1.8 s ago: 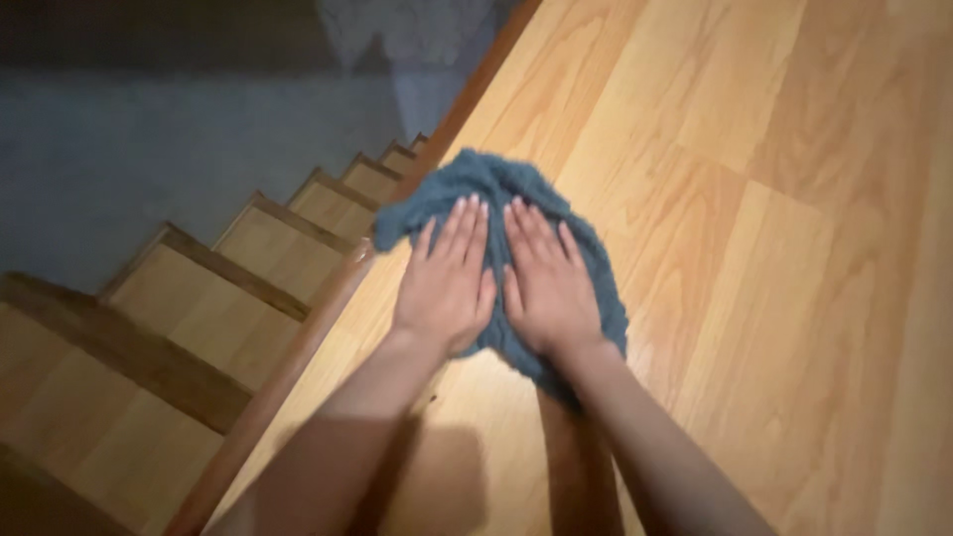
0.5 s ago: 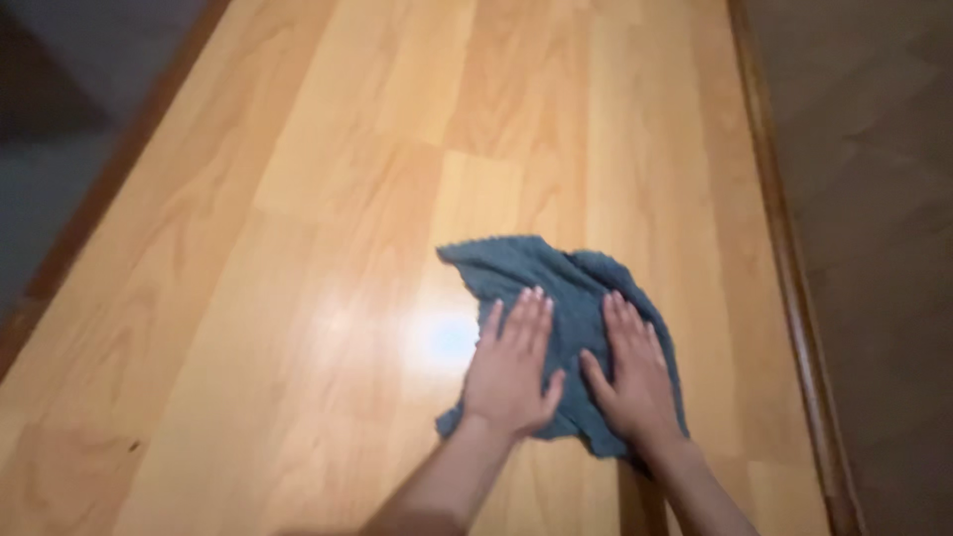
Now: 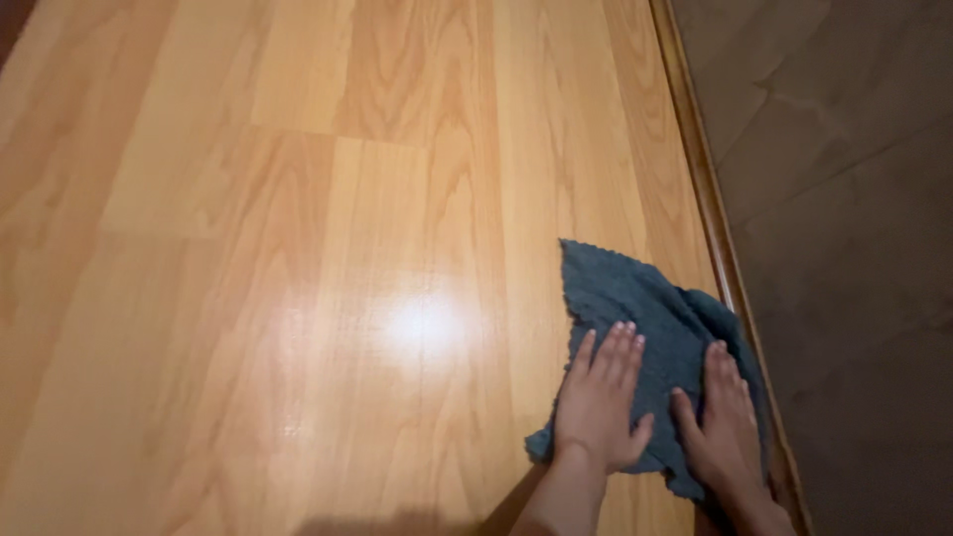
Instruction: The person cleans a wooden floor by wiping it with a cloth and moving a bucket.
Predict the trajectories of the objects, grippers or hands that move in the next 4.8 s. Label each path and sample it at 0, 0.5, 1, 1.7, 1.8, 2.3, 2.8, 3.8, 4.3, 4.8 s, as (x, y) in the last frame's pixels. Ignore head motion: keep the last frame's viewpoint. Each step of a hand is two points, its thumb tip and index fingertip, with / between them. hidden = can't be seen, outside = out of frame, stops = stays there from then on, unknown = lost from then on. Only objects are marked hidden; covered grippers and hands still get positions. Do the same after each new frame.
blue cleaning cloth: (661, 365) (595, 364) (337, 357) (81, 431) (97, 439) (179, 433) (192, 280) (435, 417) (561, 346) (700, 407)
left hand: (645, 416)/(632, 337) (569, 419)/(565, 342) (309, 429)/(273, 343) (90, 522)/outside (112, 535)/(14, 472) (191, 494)/(140, 413) (200, 321)/(152, 248) (438, 472)/(421, 398) (556, 378)/(542, 309) (683, 469)/(682, 390)
right hand: (677, 393)/(717, 345) (590, 367)/(629, 320) (329, 360)/(357, 286) (86, 470)/(77, 380) (106, 488)/(89, 401) (208, 455)/(183, 382) (217, 287)/(189, 217) (456, 443)/(451, 381) (581, 356)/(593, 305) (710, 441)/(741, 395)

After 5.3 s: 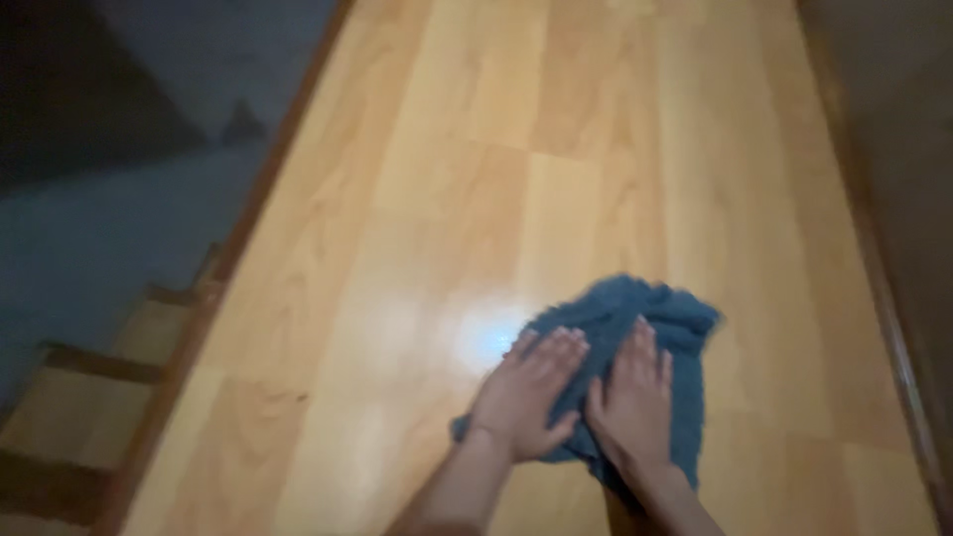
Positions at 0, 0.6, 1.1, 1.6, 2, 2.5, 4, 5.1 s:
blue cleaning cloth: (603, 375) (347, 344) (339, 344) (336, 347) (335, 349) (329, 359) outside outside
left hand: (572, 417)/(578, 344) (313, 415)/(285, 339) (303, 406)/(273, 334) (302, 409)/(269, 332) (299, 407)/(267, 332) (290, 424)/(254, 357) unknown
right hand: (597, 379)/(632, 331) (324, 381)/(335, 308) (320, 381)/(323, 313) (317, 383)/(318, 315) stops

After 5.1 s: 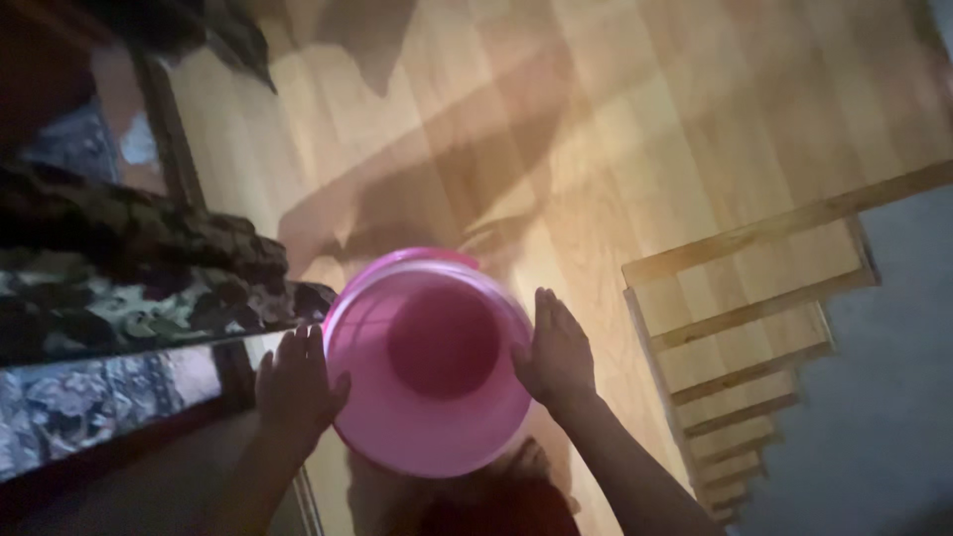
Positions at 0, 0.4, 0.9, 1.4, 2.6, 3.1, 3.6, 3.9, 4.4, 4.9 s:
pink plastic bucket: (429, 362) (392, 316) (404, 329) (446, 245) (529, 0) (529, 0) hidden hidden hidden hidden
left hand: (343, 375)/(312, 334) (288, 341)/(286, 275) (273, 323)/(296, 254) (322, 212)/(357, 169) outside (682, 150)/(702, 142) outside outside outside outside
right hand: (514, 345)/(544, 293) (497, 303)/(510, 277) (538, 332)/(541, 304) (592, 276)/(598, 250) (611, 161)/(663, 162) (719, 399)/(781, 414) outside outside outside outside

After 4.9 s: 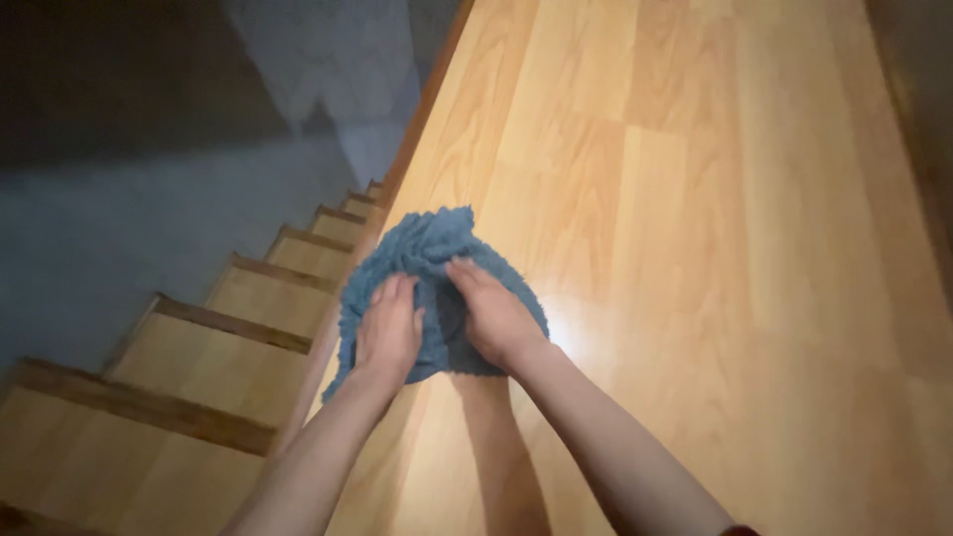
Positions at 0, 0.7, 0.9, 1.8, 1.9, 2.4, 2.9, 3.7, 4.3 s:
blue cleaning cloth: (436, 298) (521, 311) (522, 311) (391, 294) (391, 301) (458, 328) (624, 323) (728, 379) (556, 344)
left hand: (416, 310)/(418, 283) (524, 335)/(512, 289) (519, 334)/(500, 285) (379, 322)/(349, 282) (382, 333)/(355, 291) (466, 356)/(448, 308) (638, 360)/(628, 307) (714, 434)/(709, 372) (543, 385)/(533, 323)
right hand: (483, 309)/(453, 262) (550, 323)/(566, 288) (551, 332)/(570, 299) (395, 305)/(405, 267) (395, 314)/(403, 277) (473, 335)/(481, 296) (651, 342)/(669, 305) (753, 418)/(794, 395) (569, 347)/(598, 314)

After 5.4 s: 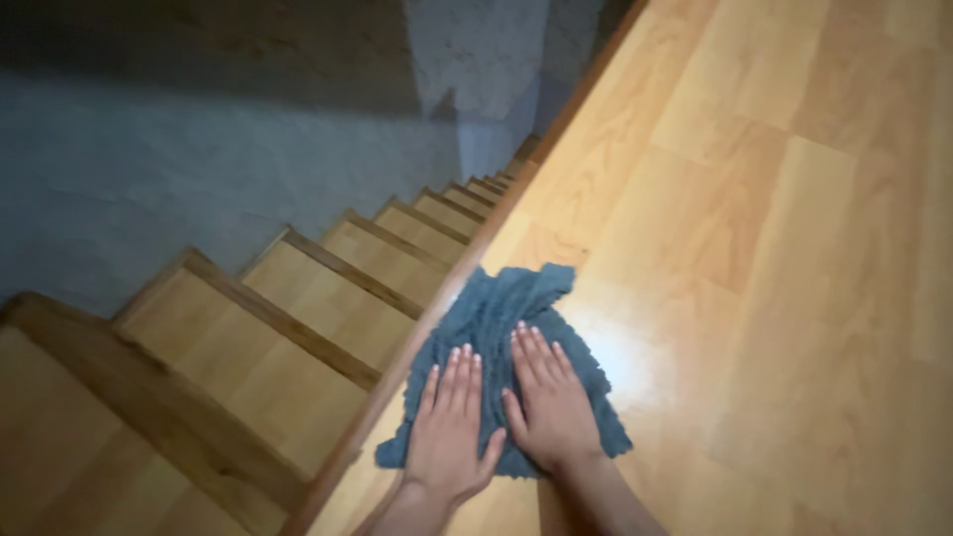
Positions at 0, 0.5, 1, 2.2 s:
blue cleaning cloth: (499, 372) (661, 434) outside (553, 437)
left hand: (502, 431)/(472, 358) (662, 498)/(656, 413) outside (521, 495)/(493, 412)
right hand: (511, 391)/(522, 335) (679, 462)/(694, 407) outside (576, 438)/(619, 390)

